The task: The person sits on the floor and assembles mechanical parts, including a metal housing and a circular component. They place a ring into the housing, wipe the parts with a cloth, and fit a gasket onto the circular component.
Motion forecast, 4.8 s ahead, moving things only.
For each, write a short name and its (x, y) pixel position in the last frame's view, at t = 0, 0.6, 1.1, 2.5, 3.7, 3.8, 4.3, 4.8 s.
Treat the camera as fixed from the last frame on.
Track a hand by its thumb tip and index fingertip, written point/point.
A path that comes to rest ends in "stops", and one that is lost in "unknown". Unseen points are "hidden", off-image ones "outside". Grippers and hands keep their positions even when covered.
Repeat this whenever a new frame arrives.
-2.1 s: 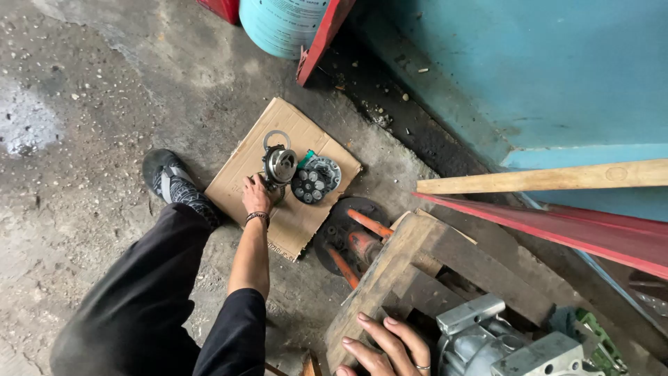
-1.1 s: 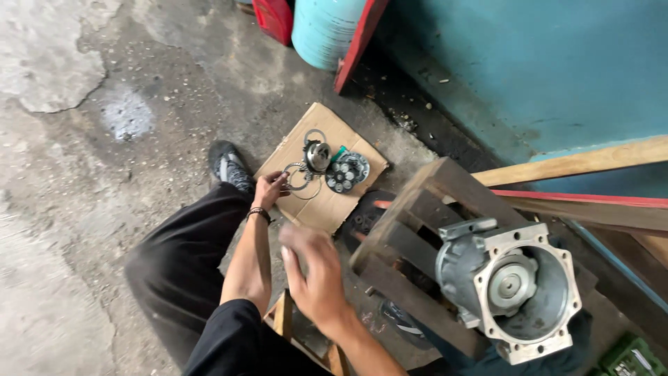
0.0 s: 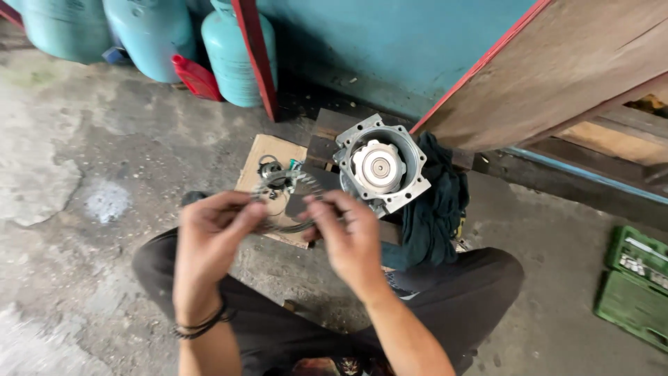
metal needle bearing ring: (286, 202) (376, 188) (430, 140) (373, 156) (378, 150) (386, 144) (385, 147) (420, 161)
left hand: (267, 207)/(262, 202) (358, 235)/(355, 232) (322, 191)/(320, 182) (351, 155)/(357, 138) (367, 139)/(366, 122) (373, 138)/(374, 127) (362, 142)/(368, 140) (393, 154)/(396, 153)
right hand: (311, 202)/(307, 201) (404, 197)/(393, 197) (459, 149)/(446, 147) (382, 138)/(377, 135) (394, 133)/(388, 130) (407, 127)/(400, 125) (437, 174)/(442, 165) (453, 161)/(454, 151)

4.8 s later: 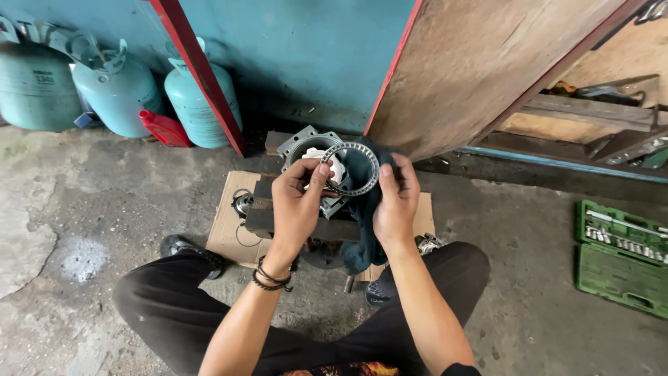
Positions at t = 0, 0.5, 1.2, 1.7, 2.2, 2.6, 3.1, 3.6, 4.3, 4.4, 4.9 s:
metal needle bearing ring: (350, 169) (349, 177) (331, 187) (335, 200) (327, 198) (335, 192) (328, 195) (317, 194) (328, 195) (327, 196) (312, 194)
dark green cloth rag: (365, 207) (363, 210) (357, 219) (357, 226) (369, 202) (361, 224) (358, 221) (354, 220) (354, 222) (353, 222) (371, 204)
left hand: (324, 166)/(329, 165) (326, 180)/(330, 180) (317, 172)/(323, 191) (334, 186)/(334, 174) (292, 190)/(315, 198) (324, 179)/(334, 193) (321, 176)/(329, 170) (293, 176)/(307, 178) (308, 185)/(310, 179) (313, 184)/(311, 173) (281, 182)/(299, 188)
right hand: (382, 167)/(383, 158) (367, 177)/(377, 169) (348, 188)/(347, 182) (357, 193)/(355, 187) (344, 204)/(341, 197) (349, 192)/(348, 185) (346, 189)/(345, 185) (344, 201)/(346, 193) (349, 190)/(348, 184) (349, 190)/(349, 183) (327, 205)/(326, 196)

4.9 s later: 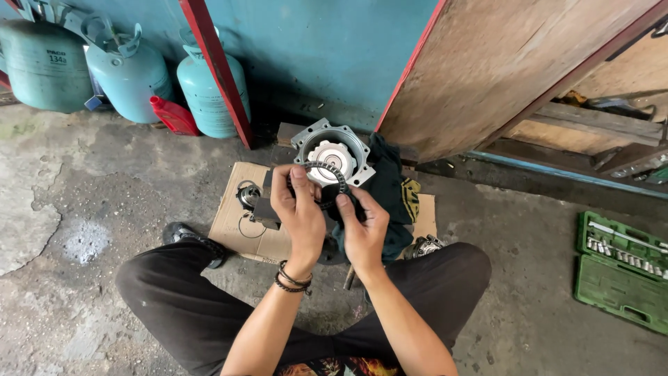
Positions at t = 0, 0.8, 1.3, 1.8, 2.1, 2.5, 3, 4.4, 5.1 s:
metal needle bearing ring: (322, 184) (332, 189) (329, 188) (333, 177) (328, 191) (328, 180) (330, 188) (331, 195) (326, 192)
dark green cloth rag: (380, 195) (368, 210) (373, 198) (362, 205) (362, 208) (364, 205) (359, 210) (364, 211) (365, 212)
left hand: (293, 169)/(310, 177) (350, 175)/(343, 165) (297, 178)/(311, 189) (312, 161)/(324, 171) (333, 176)/(327, 161) (309, 163)/(321, 171) (328, 170)/(338, 171) (354, 178)/(339, 171) (340, 171)/(334, 157)
right hand: (336, 196)/(335, 187) (348, 189)/(348, 181) (344, 191)/(342, 187) (349, 184)/(347, 180) (351, 187)/(350, 183) (346, 192)/(344, 187) (350, 187)/(349, 184) stops

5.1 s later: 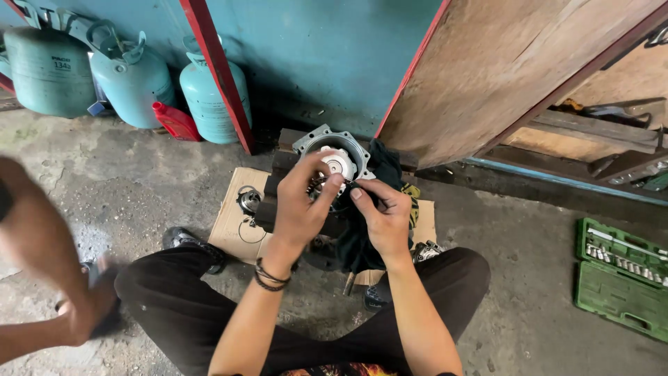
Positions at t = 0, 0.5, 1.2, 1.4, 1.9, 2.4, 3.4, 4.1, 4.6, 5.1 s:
metal needle bearing ring: (328, 193) (328, 184) (330, 184) (336, 189) (330, 188) (335, 195) (335, 194) (346, 193) stops
left hand: (342, 172)/(336, 158) (296, 172)/(313, 186) (309, 171)/(324, 181) (321, 176)/(325, 170) (309, 171)/(322, 189) (343, 183)/(344, 190) (316, 176)/(327, 194) (324, 179)/(343, 194) (348, 183)/(352, 160) (315, 177)/(333, 189)
right hand: (351, 192)/(352, 188) (348, 196)/(347, 190) (347, 191)/(348, 186) (355, 191)/(355, 185) (346, 198)/(347, 193) (352, 196)/(349, 189) (353, 205)/(351, 198) (362, 199)/(361, 191) (368, 192)/(366, 184) (364, 192)/(363, 185)

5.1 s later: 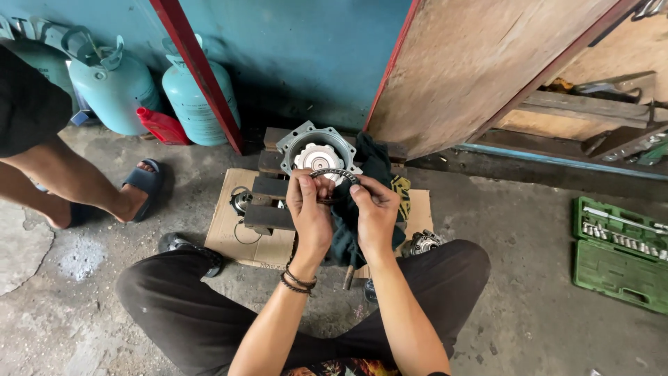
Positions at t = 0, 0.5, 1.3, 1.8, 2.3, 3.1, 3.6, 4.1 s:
metal needle bearing ring: (334, 186) (341, 176) (333, 178) (335, 176) (315, 160) (325, 168) stops
left hand: (300, 175)/(319, 186) (326, 167)/(335, 182) (313, 165)/(327, 184) (311, 171)/(326, 185) (306, 141)/(306, 139) (322, 148)/(320, 147) (322, 166)/(318, 150) (324, 187)/(319, 154)
right hand: (352, 187)/(351, 181) (359, 188)/(358, 178) (351, 188)/(349, 178) (353, 183)/(354, 173) (370, 175)/(369, 161) (372, 175)/(367, 165) stops

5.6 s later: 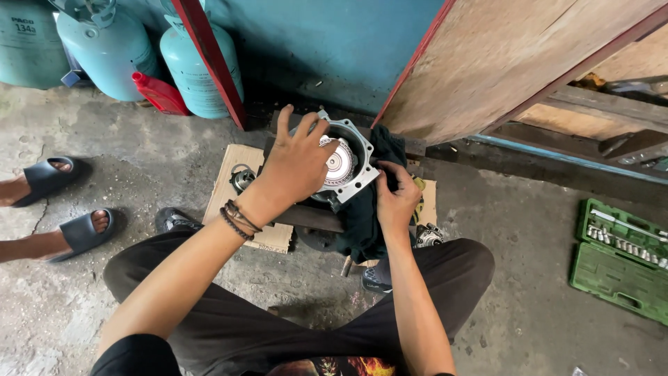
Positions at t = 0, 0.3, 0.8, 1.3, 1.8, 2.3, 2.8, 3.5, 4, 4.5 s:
left hand: (320, 161)/(330, 145) (329, 165)/(347, 162) (331, 173)/(333, 182) (311, 161)/(311, 146) (328, 164)/(340, 151) (334, 179)/(344, 175) (309, 172)/(305, 164) (219, 156)/(222, 152) (197, 170)/(206, 179) (236, 208)/(227, 210)
right hand: (382, 172)/(379, 163) (383, 172)/(380, 164) (383, 173)/(380, 164) (382, 174)/(378, 164) (381, 175)/(377, 166) (381, 175)/(377, 167) (380, 176)/(377, 167) (382, 180)/(374, 169) (380, 181)/(376, 171) (314, 244)/(307, 251)

